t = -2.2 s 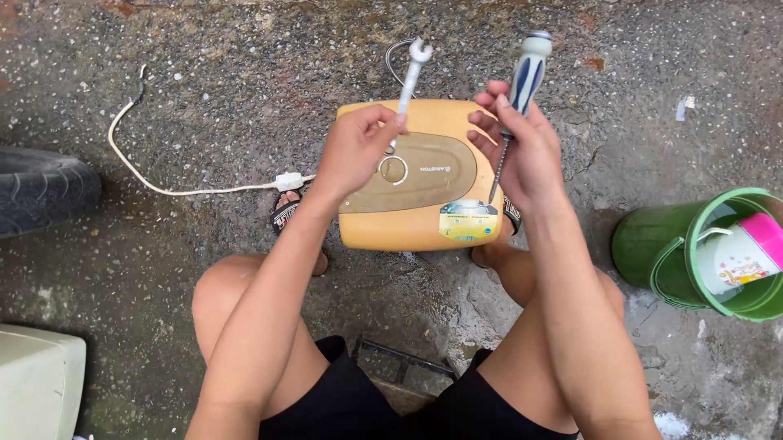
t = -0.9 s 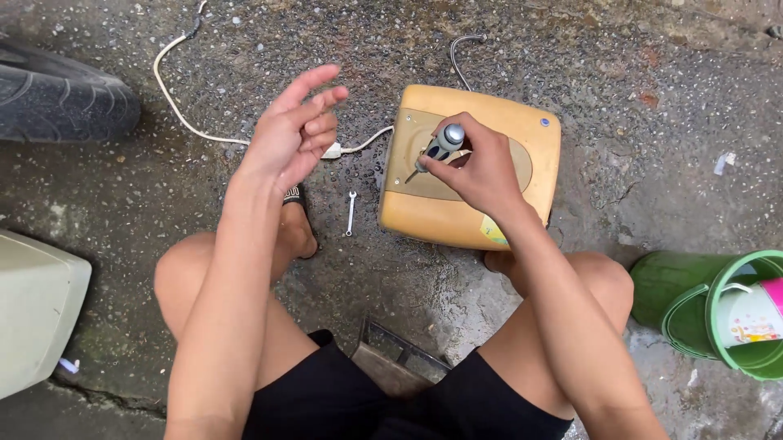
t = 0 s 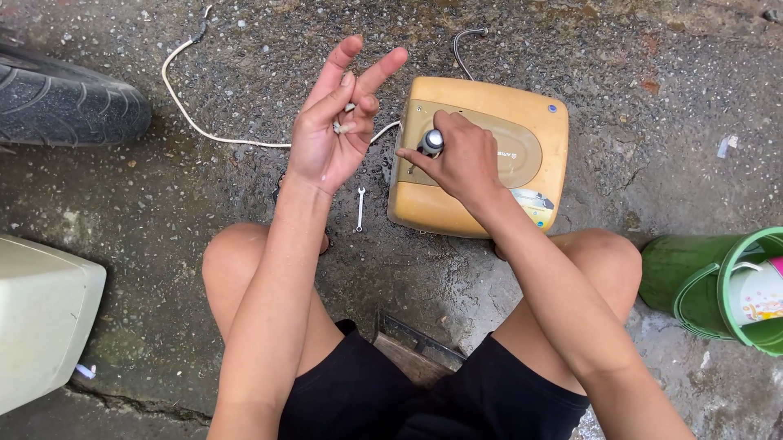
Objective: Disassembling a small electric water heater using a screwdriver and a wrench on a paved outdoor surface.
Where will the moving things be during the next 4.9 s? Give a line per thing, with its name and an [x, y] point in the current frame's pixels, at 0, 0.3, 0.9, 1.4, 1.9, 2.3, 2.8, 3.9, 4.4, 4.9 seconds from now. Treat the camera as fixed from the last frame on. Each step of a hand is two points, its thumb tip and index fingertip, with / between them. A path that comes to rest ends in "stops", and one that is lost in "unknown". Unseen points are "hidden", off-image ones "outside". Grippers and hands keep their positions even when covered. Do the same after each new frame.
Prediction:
screwdriver with grey and blue handle: [429, 144] [422, 146] [410, 158] hidden hidden hidden hidden hidden hidden [406, 142]
left hand: [354, 82]/[356, 45] [356, 107]/[351, 64] [391, 136]/[388, 124] [426, 172]/[412, 164] [424, 163]/[419, 142] [420, 160]/[414, 156] [423, 163]/[406, 153] [433, 166]/[423, 141] [413, 161]/[411, 151] [427, 163]/[415, 147]
right hand: [398, 152]/[444, 140] [398, 149]/[433, 136] [404, 145]/[427, 139] [422, 152]/[406, 141] [420, 141]/[419, 138] [427, 143]/[417, 146] [418, 141]/[409, 137] [428, 145]/[425, 142] [407, 155]/[428, 124] [432, 145]/[408, 144]

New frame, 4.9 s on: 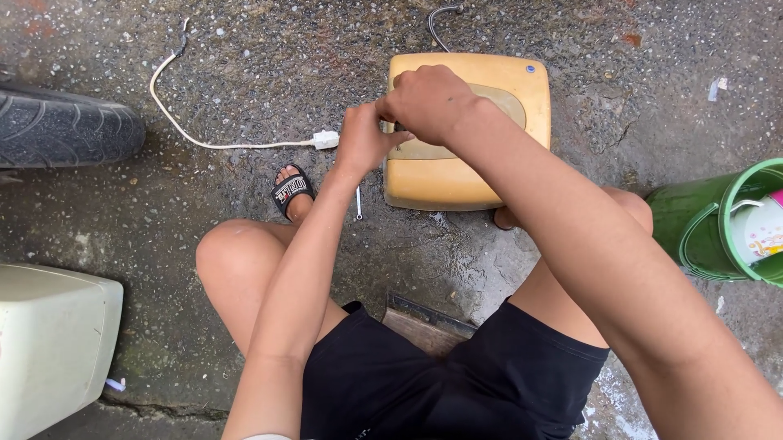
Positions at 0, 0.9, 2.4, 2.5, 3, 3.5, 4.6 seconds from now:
right hand: [414, 117]/[391, 120] [414, 120]/[394, 105] [419, 118]/[403, 103] [396, 130]/[413, 86] [419, 119]/[403, 102] [411, 118]/[413, 100] [404, 124]/[405, 95]

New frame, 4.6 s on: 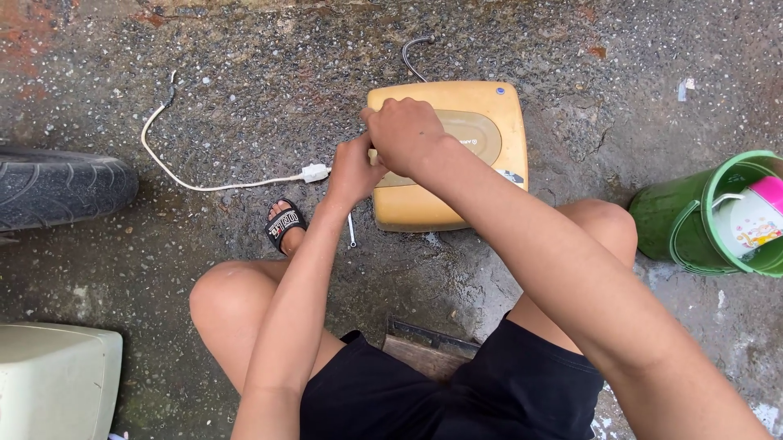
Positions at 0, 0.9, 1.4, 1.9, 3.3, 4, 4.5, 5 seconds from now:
screwdriver with grey and blue handle: [376, 156] [350, 117] [328, 94] [339, 92] [359, 71] [373, 79] [365, 62] [377, 82]
left hand: [387, 158]/[379, 156] [377, 127]/[367, 117] [334, 81]/[342, 81] [345, 78]/[354, 79] [376, 83]/[363, 70] [386, 93]/[379, 75] [381, 78]/[374, 60] [386, 97]/[380, 76]
right hand: [382, 154]/[381, 127] [426, 171]/[422, 150] [424, 147]/[428, 122] [431, 134]/[435, 119] [475, 41]/[470, 33] [469, 42]/[462, 42] stops

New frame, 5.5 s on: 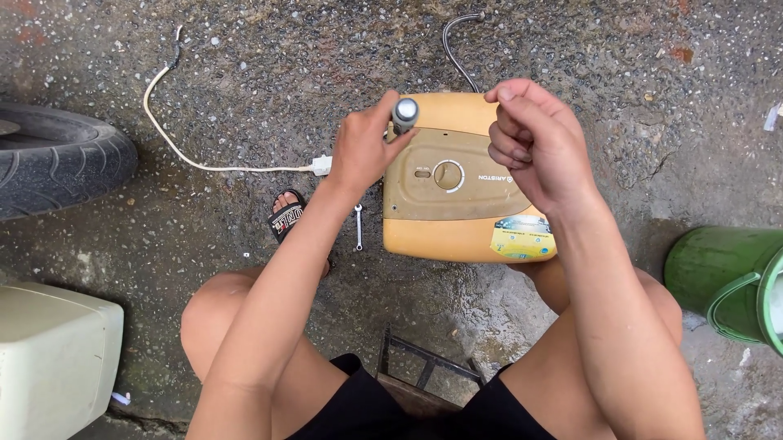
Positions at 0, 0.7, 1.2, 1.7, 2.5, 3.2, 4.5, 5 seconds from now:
screwdriver with grey and blue handle: [403, 119] [408, 111] [408, 112] [405, 101] [405, 110] [400, 106] [398, 101] [398, 97]
left hand: [414, 133]/[396, 114] [400, 129]/[412, 113] [416, 146]/[400, 113] [408, 120]/[385, 110] [406, 127]/[411, 116] [404, 124]/[408, 113] [409, 119]/[396, 105] [408, 117]/[390, 103]
right hand: [503, 97]/[495, 102] [395, 122]/[416, 96] [399, 121]/[421, 101] [388, 107]/[433, 101] [400, 121]/[388, 96] [399, 126]/[381, 79] [388, 103]/[412, 90] [391, 102]/[411, 85]

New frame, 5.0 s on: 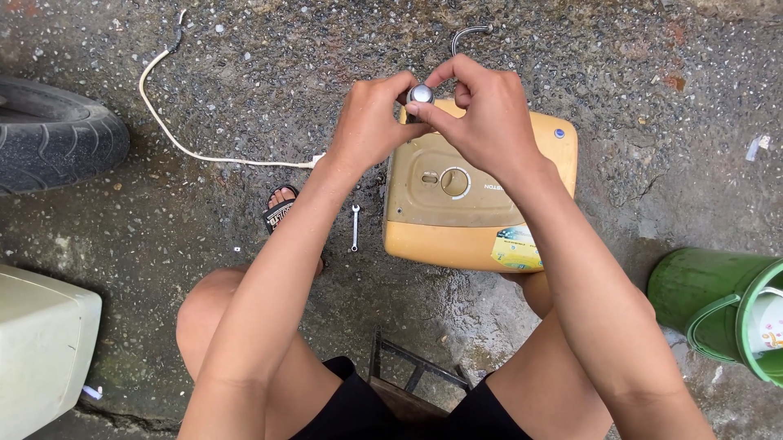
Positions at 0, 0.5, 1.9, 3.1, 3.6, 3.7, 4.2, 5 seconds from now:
screwdriver with grey and blue handle: [418, 101] [423, 103] [421, 103] [419, 108] [413, 103] [411, 97] [390, 77] [383, 74]
left hand: [425, 122]/[408, 107] [423, 127]/[413, 99] [420, 131]/[412, 107] [424, 137]/[411, 113] [420, 132]/[408, 100] [420, 128]/[408, 97] [406, 106]/[380, 85] [400, 103]/[370, 81]
right hand: [413, 106]/[434, 91] [422, 102]/[425, 84] [417, 112]/[428, 85] [410, 119]/[428, 92] [439, 92]/[442, 63] [446, 87]/[450, 62] [416, 139]/[415, 134] [427, 133]/[421, 135]

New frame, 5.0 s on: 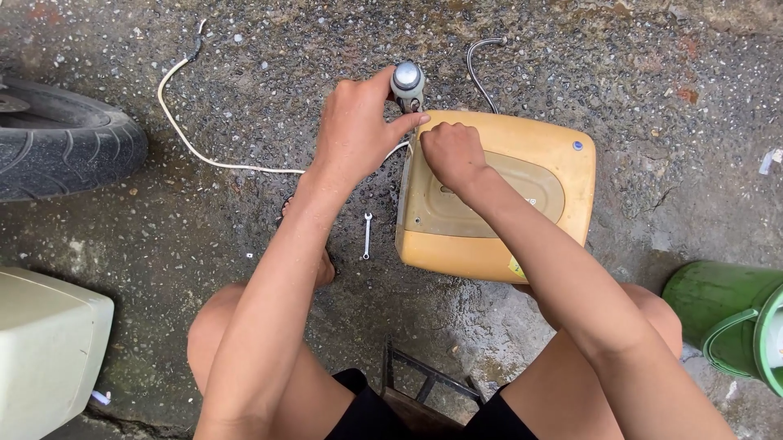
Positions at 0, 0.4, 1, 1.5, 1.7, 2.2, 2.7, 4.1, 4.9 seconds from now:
screwdriver with grey and blue handle: [409, 89] [415, 78] [397, 74] [395, 73] [395, 70] [400, 71] [395, 68] stops
left hand: [425, 118]/[396, 96] [430, 110]/[400, 89] [418, 103]/[382, 87] [418, 104]/[380, 88] [419, 102]/[383, 84] [422, 101]/[386, 86] [418, 99]/[381, 82] [421, 101]/[387, 82] [417, 97]/[384, 77]

